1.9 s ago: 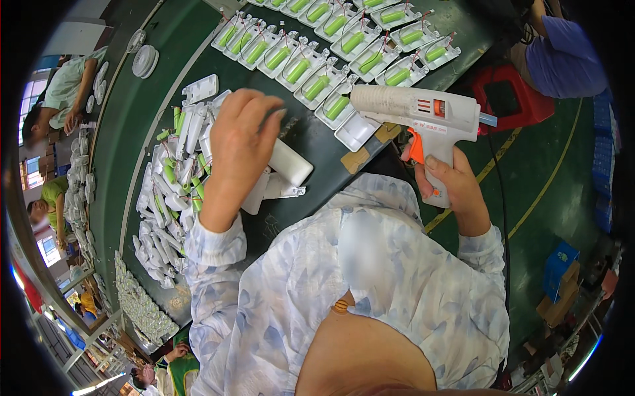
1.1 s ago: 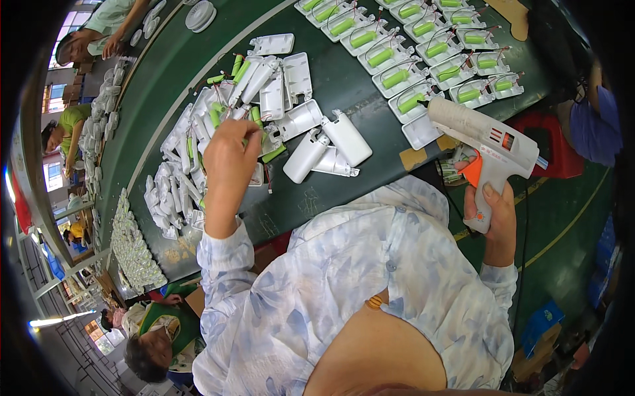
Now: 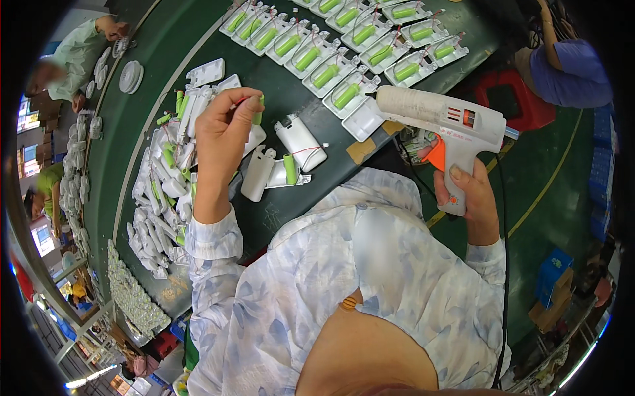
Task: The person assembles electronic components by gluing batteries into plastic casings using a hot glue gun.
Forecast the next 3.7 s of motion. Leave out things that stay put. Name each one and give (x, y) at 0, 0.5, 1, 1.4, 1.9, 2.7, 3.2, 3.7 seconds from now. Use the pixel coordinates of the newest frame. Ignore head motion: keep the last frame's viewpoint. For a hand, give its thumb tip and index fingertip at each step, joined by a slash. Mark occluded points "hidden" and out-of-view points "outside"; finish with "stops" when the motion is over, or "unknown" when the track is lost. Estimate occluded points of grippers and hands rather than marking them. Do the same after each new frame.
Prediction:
white hot glue gun: (451, 126) (443, 147) (451, 141) (455, 150) (456, 144) (442, 152) (438, 139) (442, 95)
green battery with wire: (258, 111) (280, 113) (303, 116) (331, 115) (366, 115) stops
green battery with wire: (291, 169) (268, 128) stops
left hand: (254, 100)/(258, 95) (291, 108)/(290, 102) (303, 102)/(306, 97) (366, 109)/(370, 105) (350, 123)/(344, 114) (346, 143)/(332, 131) (343, 141)/(328, 129) (330, 134)/(314, 123)
right hand: (455, 169)/(435, 144) (445, 186)/(434, 174) (451, 184)/(436, 170) (454, 191)/(438, 167) (451, 184)/(437, 170) (443, 192)/(425, 169) (451, 184)/(412, 156) (447, 136)/(406, 105)

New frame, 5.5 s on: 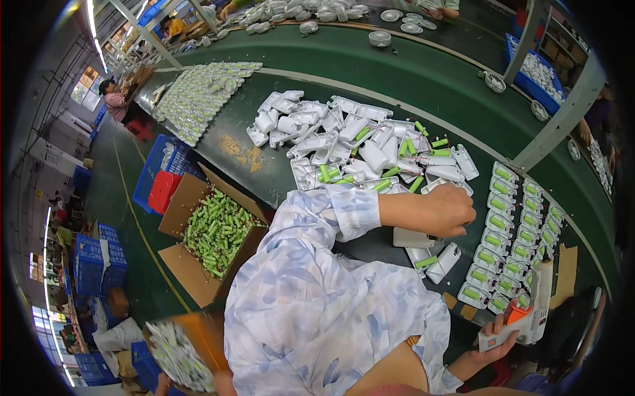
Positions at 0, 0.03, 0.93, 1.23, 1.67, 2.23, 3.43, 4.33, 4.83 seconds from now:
white hot glue gun: (531, 312) (531, 316) (501, 329) (495, 307) (497, 284) (497, 279) (519, 305) (515, 295) (513, 287)
row of white casings with green batteries: (497, 230) (497, 230) (497, 230) (494, 227) (493, 215) (500, 215) (518, 237) stops
left hand: (458, 229)/(458, 218) (459, 230)/(460, 219) (472, 188)/(488, 165) (471, 188)/(491, 157) (472, 194)/(494, 156) (478, 206)/(499, 166) (466, 265)/(469, 247) (465, 212)/(468, 199) (467, 196)/(465, 188)
right hand: (517, 329)/(522, 304) (516, 332)/(522, 306) (483, 349)/(489, 318) (476, 322)/(481, 293) (478, 293)/(486, 266) (477, 287)/(485, 269) (505, 316)/(508, 289) (503, 308)/(506, 280) (499, 303)/(502, 277)

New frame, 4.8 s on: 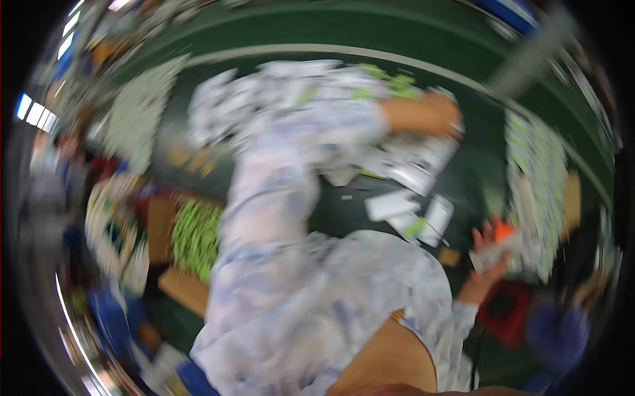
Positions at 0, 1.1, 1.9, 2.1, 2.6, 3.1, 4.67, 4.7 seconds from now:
white plastic casing: hidden (468, 135) (478, 131) (488, 117) (492, 122) stops
white plastic casing: hidden hidden (475, 109) (487, 97) (486, 103) stops
white plastic casing: hidden hidden hidden hidden (455, 133) (486, 151) (519, 163) (519, 163)
white plastic casing: hidden hidden hidden hidden hidden (498, 161) (513, 176) (513, 176)
left hand: (451, 137)/(447, 126) (460, 126)/(444, 119) (463, 126)/(464, 117) (473, 106)/(476, 101) (412, 163)/(416, 144) (453, 146)/(457, 134) (457, 162)/(461, 142) (451, 164)/(456, 143)

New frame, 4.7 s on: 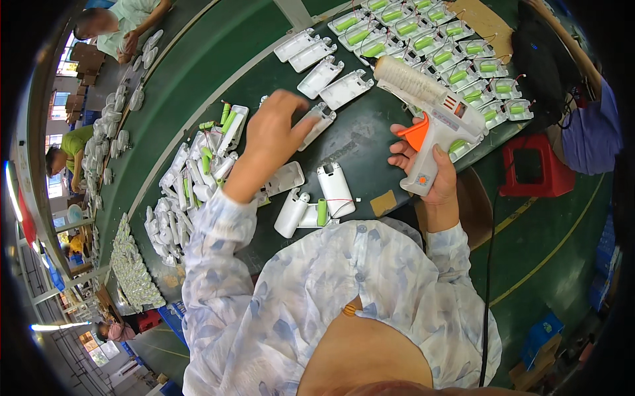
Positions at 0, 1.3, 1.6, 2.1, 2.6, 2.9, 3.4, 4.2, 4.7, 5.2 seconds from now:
green battery with wire: (321, 213) (321, 213) (321, 213) (321, 213) (321, 213) (321, 213) (321, 213) (321, 213) (318, 199) (270, 137)
white plastic casing: (296, 46) (296, 46) (296, 46) (296, 44) (307, 37) (307, 42) (307, 42) hidden hidden hidden
white plastic casing: (320, 76) (320, 76) (320, 76) (320, 76) (332, 68) (339, 69) (329, 64) stops
white plastic casing: (316, 125) (357, 110) (355, 101) (347, 107) (347, 107) (360, 98) stops
white plastic casing: hidden (382, 134) (373, 117) stops
white plastic casing: (313, 217) (313, 217) (313, 217) (313, 217) (313, 217) (313, 217) (313, 217) (313, 217) (313, 217) (319, 200)
white plastic casing: (291, 213) (291, 213) (291, 213) (291, 213) (291, 213) hidden hidden (294, 196) stops
left hand: (316, 126)/(304, 106) (360, 131)/(362, 124) (338, 111)/(340, 100) (297, 62)/(282, 53) (283, 34)/(270, 36) (322, 64)/(302, 56) (331, 181)/(311, 170) (302, 219)/(299, 210) (314, 186)/(313, 179) (314, 210)/(314, 200)
right hand: (439, 144)/(413, 119) (442, 146)/(417, 118) (440, 143)/(416, 116) (438, 136)/(414, 110) (438, 136)/(414, 110) (437, 132)/(412, 108) stops

